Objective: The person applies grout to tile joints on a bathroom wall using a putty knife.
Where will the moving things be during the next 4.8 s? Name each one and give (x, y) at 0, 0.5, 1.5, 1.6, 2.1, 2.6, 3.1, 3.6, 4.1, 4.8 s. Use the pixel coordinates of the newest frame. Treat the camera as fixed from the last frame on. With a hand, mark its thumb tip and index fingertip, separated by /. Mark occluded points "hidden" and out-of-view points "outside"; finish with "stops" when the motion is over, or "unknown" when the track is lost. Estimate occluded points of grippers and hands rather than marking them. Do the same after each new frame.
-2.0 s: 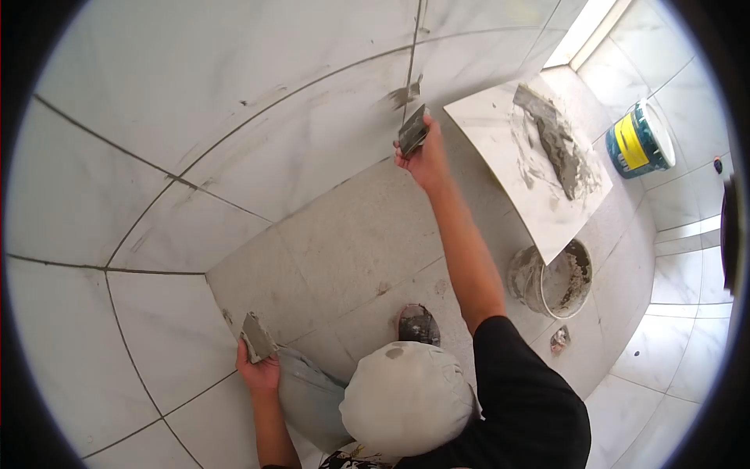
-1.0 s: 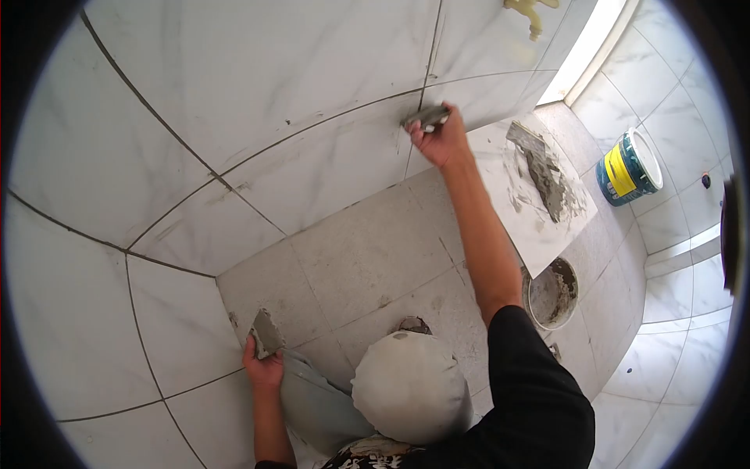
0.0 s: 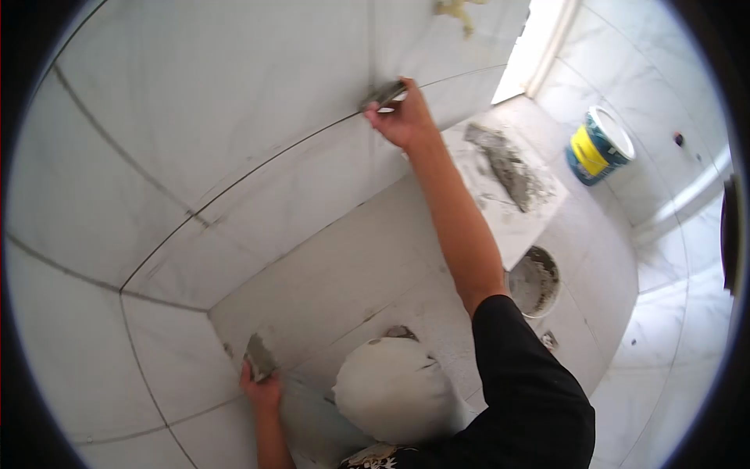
dark rubber grout scraper: (384, 96) (381, 203) (374, 178) (321, 250) (379, 230) (362, 209) (372, 180) (376, 190) (381, 203) (378, 197)
grout-covered metal putty knife: (259, 356) (254, 359) (273, 334) (277, 321) (243, 317) (252, 369) stops
left hand: (244, 362)/(250, 352) (241, 364)/(246, 353) (250, 337)/(262, 327) (250, 322)/(265, 313) (220, 319)/(231, 308) (237, 370)/(249, 357) stops
right hand: (400, 85)/(380, 97) (382, 195)/(380, 194) (394, 169)/(359, 176) (349, 256)/(326, 239) (376, 235)/(369, 224) (361, 199)/(369, 200) (368, 180)/(377, 183) (386, 177)/(370, 185) (386, 196)/(378, 199) (388, 186)/(376, 193)

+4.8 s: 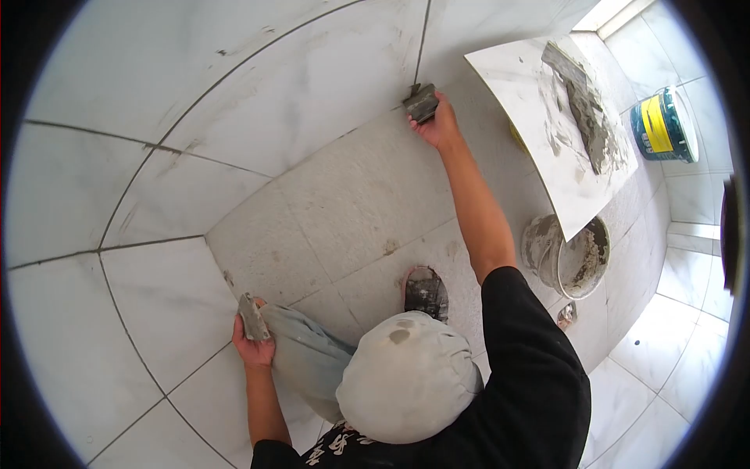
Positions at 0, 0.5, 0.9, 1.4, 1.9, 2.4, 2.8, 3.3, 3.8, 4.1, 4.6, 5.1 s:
dark rubber grout scraper: (421, 103) (439, 61) (423, 106) (392, 138) (280, 224) (213, 223) (198, 160) (180, 170) (228, 186) (227, 211) (231, 201) (247, 186)
grout-covered metal putty knife: (252, 318) (253, 317) (251, 318) (250, 313) (248, 311) (245, 325) (243, 323) (241, 327) (234, 338) stops
left hand: (234, 316)/(248, 300) (235, 319)/(245, 303) (233, 318)/(244, 300) (233, 318)/(244, 304) (229, 320)/(238, 304) (229, 331)/(235, 314) (229, 330)/(233, 317) (226, 331)/(232, 321) (224, 335)/(230, 323) (221, 336)/(229, 327) (225, 332)/(233, 325) (226, 338)/(231, 327)
right hand: (436, 92)/(418, 98) (460, 60)/(427, 62) (430, 99)/(419, 102) (409, 131)/(384, 133) (285, 208)/(276, 219) (220, 243)/(207, 202) (228, 167)/(196, 172) (186, 202)/(175, 168) (211, 202)/(243, 173) (218, 198)/(230, 190) (214, 201)/(237, 186) (241, 181)/(243, 179)

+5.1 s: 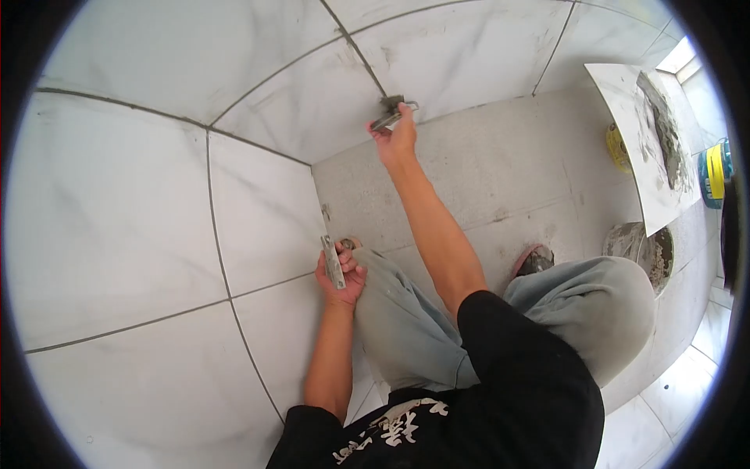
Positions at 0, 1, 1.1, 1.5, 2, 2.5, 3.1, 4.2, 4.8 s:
dark rubber grout scraper: (393, 116) (397, 145) (403, 129) (393, 147) (359, 149) (402, 134) (399, 141) (397, 142) (327, 84)
right hand: (391, 108)/(388, 111) (399, 135)/(390, 136) (410, 120)/(399, 122) (389, 139)/(400, 134) (367, 146)/(367, 144) (416, 123)/(399, 123) (396, 137)/(403, 133) (409, 132)/(392, 132) (342, 73)/(324, 80)

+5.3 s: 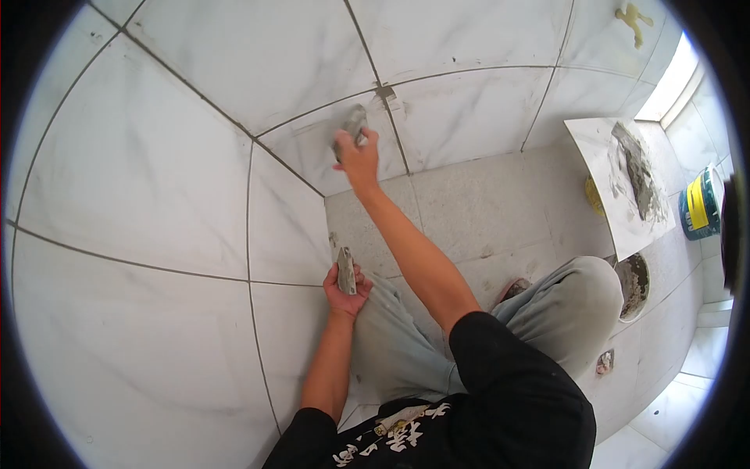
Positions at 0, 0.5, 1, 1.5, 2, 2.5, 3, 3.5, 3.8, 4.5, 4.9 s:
dark rubber grout scraper: (350, 131) (349, 94) (342, 106) (378, 218) (580, 185) (562, 255) (657, 201) (633, 190) (588, 174) (600, 143) (601, 140)
grout-covered metal putty knife: (346, 271) (346, 270) (352, 263) (375, 240) (399, 232) (431, 248) (498, 200) (622, 178) (581, 163) (592, 140) (594, 141)
small grout-stained white bucket: (628, 286) (628, 286) (628, 286) (628, 286) (628, 286) (628, 286) (628, 286) (628, 286) (628, 286) (651, 295) (663, 285)
left hand: (332, 266)/(348, 258) (332, 269)/(348, 262) (336, 263)/(348, 258) (349, 252)/(359, 243) (376, 239)/(390, 228) (413, 245)/(423, 241) (486, 191)/(494, 189) (617, 156)/(617, 163) (576, 140)/(576, 149) (577, 119)/(582, 119) (585, 123)/(584, 124)
right hand: (355, 130)/(372, 131) (374, 82)/(359, 86) (331, 107)/(343, 107) (403, 231)/(358, 192) (585, 199)/(568, 186) (578, 261)/(556, 256) (669, 215)/(649, 198) (667, 203)/(658, 192) (653, 278)/(655, 273) (665, 306)/(661, 306) (678, 288)/(678, 288)

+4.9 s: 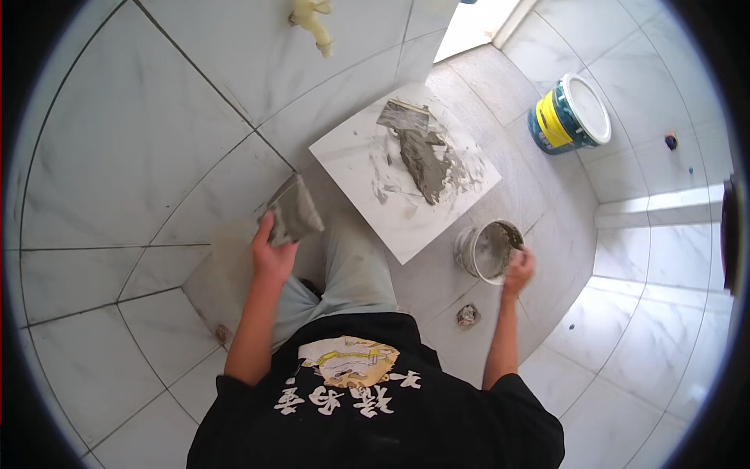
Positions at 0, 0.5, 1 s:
dark rubber grout scraper: (301, 205) (362, 129) (366, 128)
grout-covered metal putty knife: (289, 216) (352, 124) (354, 123)
white tile with grout pile: (405, 170) (407, 169) (424, 165)
left hand: (267, 213)/(279, 199) (353, 116)/(354, 121) (351, 110)/(362, 118)
right hand: (511, 252)/(515, 247) (445, 222)/(434, 221) (489, 236)/(488, 233)

